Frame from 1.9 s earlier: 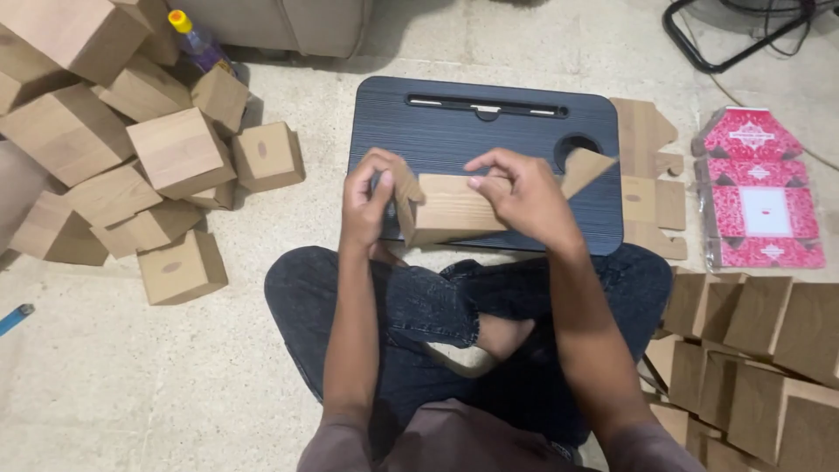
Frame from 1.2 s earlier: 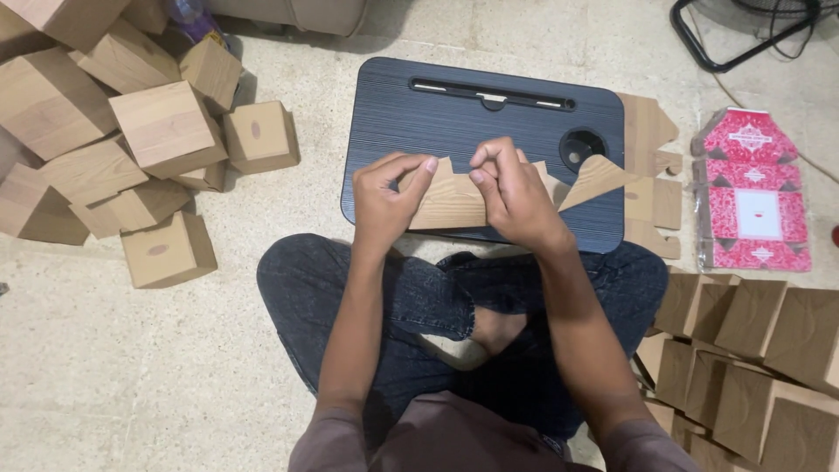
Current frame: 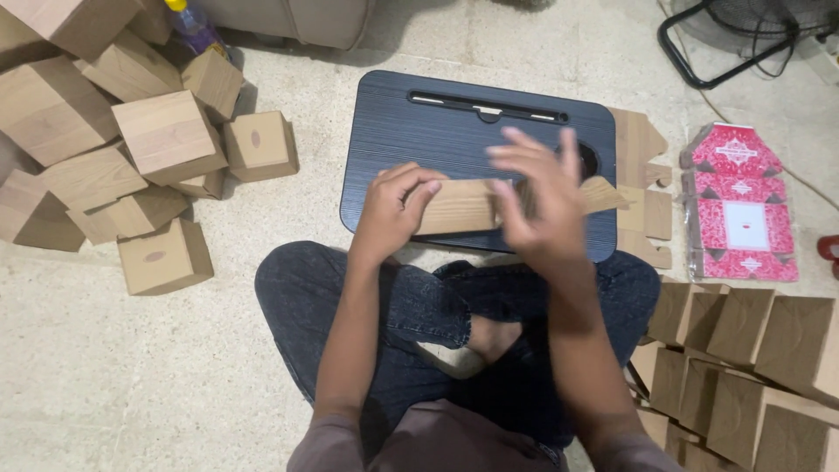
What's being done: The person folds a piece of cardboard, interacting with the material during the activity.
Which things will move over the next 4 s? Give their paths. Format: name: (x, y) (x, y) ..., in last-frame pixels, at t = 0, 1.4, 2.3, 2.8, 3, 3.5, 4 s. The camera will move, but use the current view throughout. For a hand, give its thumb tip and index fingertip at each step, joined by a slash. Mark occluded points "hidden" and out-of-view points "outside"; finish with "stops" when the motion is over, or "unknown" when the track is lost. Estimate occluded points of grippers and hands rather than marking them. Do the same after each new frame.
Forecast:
wood-grain cardboard box with lid: (461, 207) (477, 208) (467, 210) (460, 212) (470, 198) (485, 211) (483, 201)
left hand: (437, 181)/(451, 180) (448, 184)/(457, 192) (443, 180)/(462, 172) (436, 183)/(445, 166) (394, 172)/(394, 130) (441, 244)/(424, 130) (458, 204)/(451, 200)
right hand: (495, 181)/(491, 166) (497, 179)/(503, 168) (466, 184)/(468, 182) (457, 254)/(460, 181) (477, 252)/(501, 170) (495, 228)/(529, 150) (575, 198)/(619, 149)

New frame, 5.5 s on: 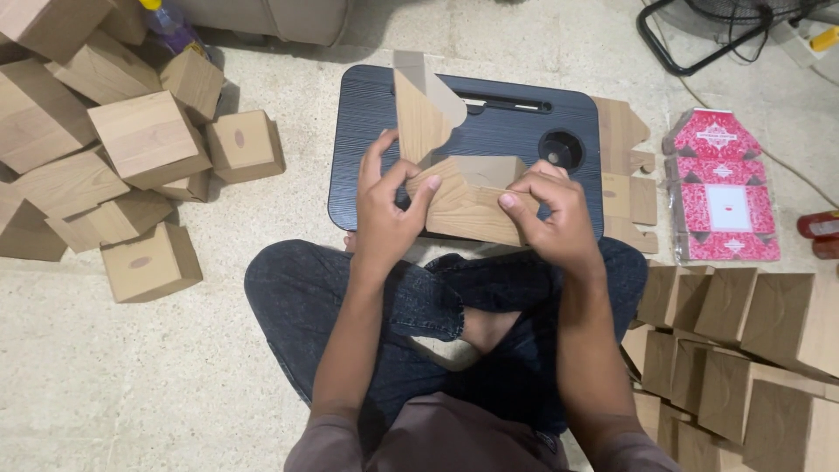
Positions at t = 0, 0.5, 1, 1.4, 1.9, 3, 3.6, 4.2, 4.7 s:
wood-grain cardboard box with lid: (469, 197) (470, 206) (477, 217) (478, 216) (495, 172) (501, 339) (479, 330) (478, 315) (471, 309)
left hand: (435, 178)/(421, 185) (451, 180)/(447, 183) (470, 196)/(468, 202) (475, 206)/(475, 203) (472, 196)/(436, 152) (455, 233)/(467, 229) (443, 215)/(459, 212) (467, 228)/(470, 203) (418, 227)/(420, 184)
right hand: (498, 195)/(506, 208) (501, 194)/(502, 216) (494, 198)/(499, 221) (497, 195)/(504, 217) (464, 206)/(469, 208) (505, 236)/(506, 243) (511, 223)/(502, 227) (488, 230)/(480, 215) (540, 262)/(519, 199)

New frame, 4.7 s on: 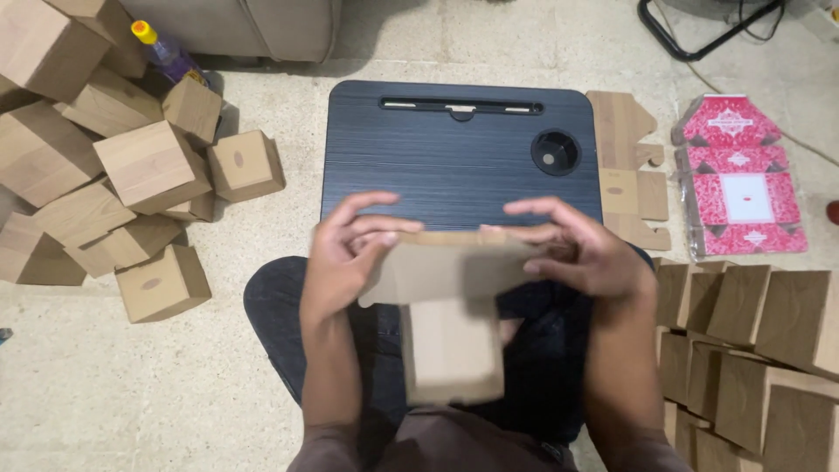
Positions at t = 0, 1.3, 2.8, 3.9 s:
wood-grain cardboard box with lid: (452, 321) (450, 191) (466, 188) (471, 185)
left hand: (395, 241)/(395, 198) (407, 188)/(402, 154) (417, 196)/(417, 164) (426, 197)/(424, 166)
right hand: (523, 269)/(498, 206) (499, 194)/(480, 197) (506, 200)/(503, 214) (526, 193)/(521, 211)

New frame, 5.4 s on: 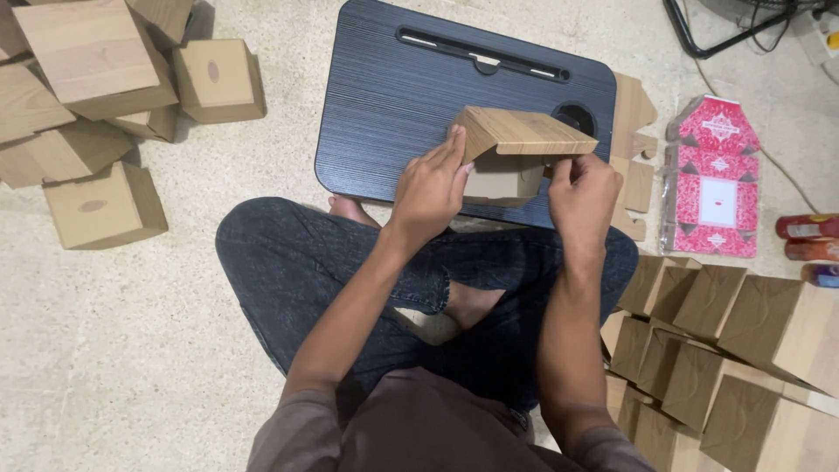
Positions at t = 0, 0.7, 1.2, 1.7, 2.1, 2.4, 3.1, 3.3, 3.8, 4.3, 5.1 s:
wood-grain cardboard box with lid: (514, 153) (508, 151) (510, 149) (510, 149) (532, 166) (631, 239) outside outside outside hidden hidden
flat die-cut wood-grain cardboard sheet: (632, 160) (632, 160) (632, 160) (632, 160) (632, 160) (632, 160) (632, 160) (632, 160) (632, 160) (627, 136) (652, 129)
left hand: (470, 165)/(466, 132) (486, 190)/(452, 99) (478, 188)/(489, 178) (463, 161)/(438, 112) (520, 189)/(489, 151) (640, 237)/(640, 195) outside outside (598, 168)/(568, 160) (617, 154)/(577, 138) (613, 147)/(610, 157)
right hand: (573, 160)/(564, 190) (532, 182)/(561, 135) (524, 192)/(522, 171) (568, 185)/(592, 146) (565, 193)/(577, 160) (654, 309)/(646, 271) (639, 302)/(596, 299) (604, 260)/(594, 242) (660, 176)/(673, 174) (626, 174)/(655, 176) (673, 169)/(680, 172)

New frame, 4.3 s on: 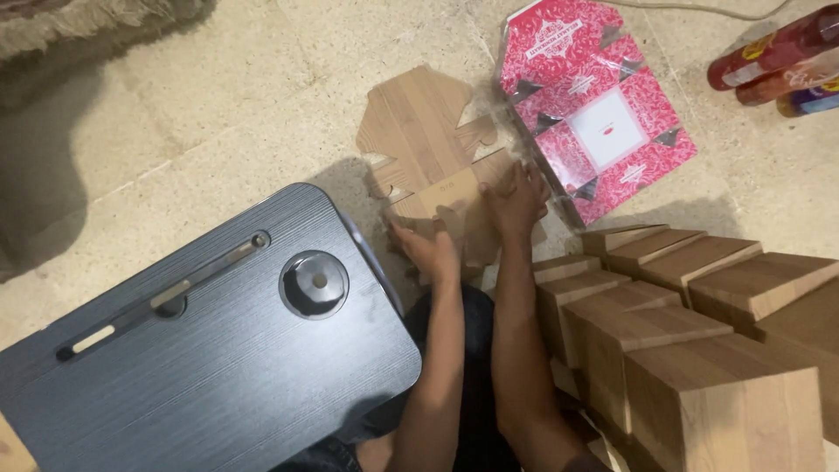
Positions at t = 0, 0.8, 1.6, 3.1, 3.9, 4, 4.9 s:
flat die-cut wood-grain cardboard sheet: (439, 170) (446, 165) (361, 357) outside (247, 440) (251, 434) (243, 451)
left hand: (432, 215)/(385, 220) (418, 218)/(425, 229) (256, 434)/(258, 447) (75, 453)/(25, 431) (126, 461)/(98, 415) (131, 464)/(93, 426) (132, 444)/(117, 443)
right hand: (481, 188)/(517, 162) (517, 168)/(525, 169) (546, 342)/(566, 322) (239, 441)/(264, 376) outside outside (232, 341)/(250, 341)

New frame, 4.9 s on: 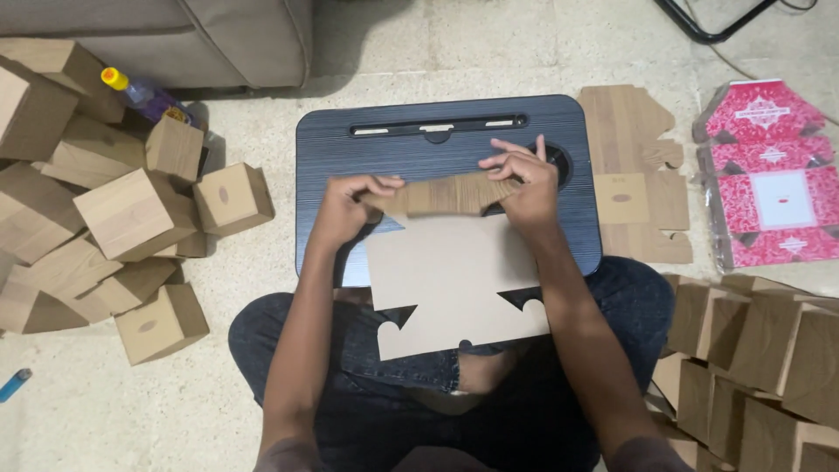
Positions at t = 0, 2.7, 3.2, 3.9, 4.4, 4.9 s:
flat die-cut wood-grain cardboard sheet: (452, 256) (436, 272) (458, 283) (449, 282) (449, 266) (453, 265)
right hand: (475, 181)/(493, 185) (424, 287)/(420, 254) (435, 303)/(432, 266) (420, 281)/(419, 233) (421, 258)/(425, 212) (479, 241)/(494, 197)

